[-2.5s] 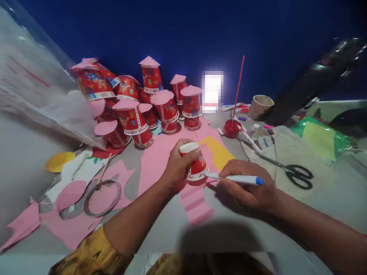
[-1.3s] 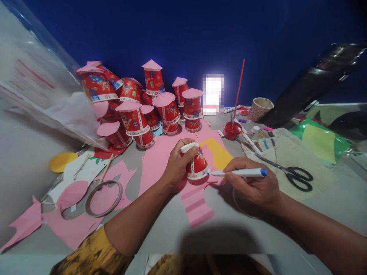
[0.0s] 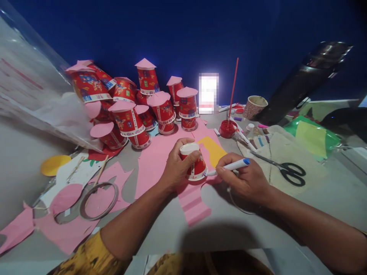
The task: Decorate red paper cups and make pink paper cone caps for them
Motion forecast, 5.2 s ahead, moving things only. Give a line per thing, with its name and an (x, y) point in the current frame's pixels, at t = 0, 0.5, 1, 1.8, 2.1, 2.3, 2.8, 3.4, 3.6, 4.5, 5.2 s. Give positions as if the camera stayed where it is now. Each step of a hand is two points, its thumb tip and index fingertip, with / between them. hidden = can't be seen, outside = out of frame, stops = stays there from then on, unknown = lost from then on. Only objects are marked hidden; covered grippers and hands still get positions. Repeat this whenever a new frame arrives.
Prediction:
white marker with blue end: (228, 167) (235, 165) (234, 173) (233, 171) (232, 171) (232, 171) (235, 171) (232, 175) (234, 175) (234, 172) (235, 166)
left hand: (201, 151)/(193, 143) (194, 149)/(192, 142) (196, 149)/(193, 140) (196, 150)/(194, 141) (196, 150)/(194, 141) (197, 150)/(194, 141) (197, 150)/(194, 141) (199, 151)/(194, 142) (198, 150)/(194, 142) (199, 151)/(195, 142) (202, 154)/(196, 143)

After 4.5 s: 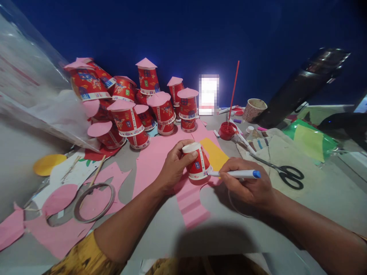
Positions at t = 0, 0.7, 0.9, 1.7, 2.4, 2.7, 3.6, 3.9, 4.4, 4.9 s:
white marker with blue end: (234, 174) (235, 169) (240, 167) (238, 170) (240, 173) (237, 180) (231, 181) (235, 177) (229, 182) (229, 182)
left hand: (199, 152)/(195, 144) (202, 156)/(196, 145) (201, 155)/(196, 145) (201, 152)/(194, 146) (203, 153)/(193, 147) (203, 153)/(193, 148) (204, 154)/(194, 149) stops
right hand: (223, 173)/(222, 181) (224, 168)/(224, 174) (228, 165)/(229, 172) (226, 167)/(226, 175) (227, 171)/(227, 178) (223, 180)/(220, 183) (220, 181)/(217, 185) (222, 176)/(221, 183) (218, 182)/(215, 185) (217, 183)/(215, 187)

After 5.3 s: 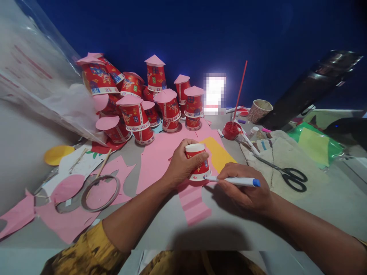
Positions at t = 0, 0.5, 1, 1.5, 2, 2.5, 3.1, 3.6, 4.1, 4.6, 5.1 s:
white marker with blue end: (232, 180) (233, 179) (242, 174) (236, 176) (239, 173) (237, 180) (233, 181) (234, 182) (235, 179) (236, 178) (239, 177)
left hand: (210, 153)/(199, 148) (211, 153)/(199, 148) (208, 150)/(198, 147) (208, 149)/(198, 147) (203, 146)/(197, 146) (202, 146)/(194, 146) (205, 147)/(194, 147) stops
right hand: (221, 180)/(219, 185) (221, 179)/(219, 182) (228, 173)/(226, 178) (223, 175)/(221, 179) (227, 172)/(225, 179) (224, 180)/(220, 180) (220, 181)/(216, 184) (221, 181)/(218, 185) (223, 178)/(221, 181) (222, 178)/(220, 181) (225, 176)/(222, 179)

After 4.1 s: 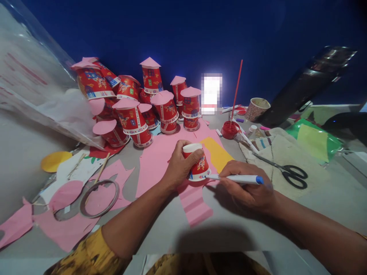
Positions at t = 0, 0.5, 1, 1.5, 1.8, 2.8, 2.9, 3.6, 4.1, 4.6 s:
left hand: (204, 149)/(192, 149) (204, 149)/(192, 148) (203, 148)/(195, 146) (203, 148)/(194, 148) (203, 148)/(195, 148) (201, 145)/(194, 143) (200, 146)/(194, 143) (202, 148)/(197, 142) (203, 148)/(199, 145) (204, 149)/(199, 145)
right hand: (222, 179)/(220, 182) (221, 178)/(219, 181) (224, 176)/(221, 179) (218, 182)/(216, 184) (218, 181)/(216, 183) (219, 184)/(215, 187) (219, 185)/(214, 187) (222, 186)/(218, 189) (222, 185)/(219, 189) (222, 183)/(220, 188)

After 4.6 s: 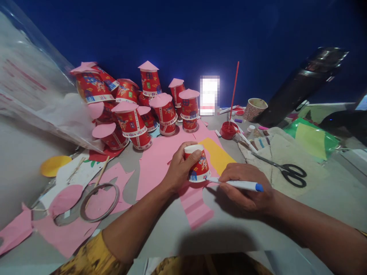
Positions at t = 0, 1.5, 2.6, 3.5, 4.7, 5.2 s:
white marker with blue end: (235, 184) (236, 181) (229, 174) (246, 155) (235, 181) (234, 181)
right hand: (222, 183)/(220, 189) (223, 180)/(222, 187) (219, 175)/(220, 180) (236, 153)/(231, 156) (223, 182)/(220, 187) (222, 182)/(219, 187)

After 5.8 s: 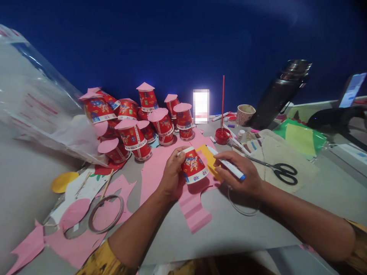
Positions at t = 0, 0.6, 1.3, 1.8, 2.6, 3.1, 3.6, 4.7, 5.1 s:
red paper cup with white rim: (194, 166) (198, 165) (201, 153) (206, 156) (205, 156) (203, 157) (206, 158) (202, 163) (202, 163)
white marker with blue end: (226, 163) (230, 168) (236, 155) (235, 162) (233, 161) (245, 148) (233, 165) (231, 154) (237, 168)
left hand: (188, 151)/(189, 150) (186, 151)/(198, 151) (203, 168)/(191, 141) (210, 173)/(194, 143) (208, 173)/(195, 143) (206, 173)/(194, 144) (208, 177)/(194, 141) (198, 175)/(197, 146) (208, 175)/(199, 146)
right hand: (218, 168)/(214, 161) (220, 170)/(216, 163) (220, 164)/(225, 150) (224, 164)/(223, 158) (223, 165)/(222, 157) (235, 148)/(227, 145) (224, 167)/(221, 164) (228, 152)/(226, 156) (223, 170)/(222, 170)

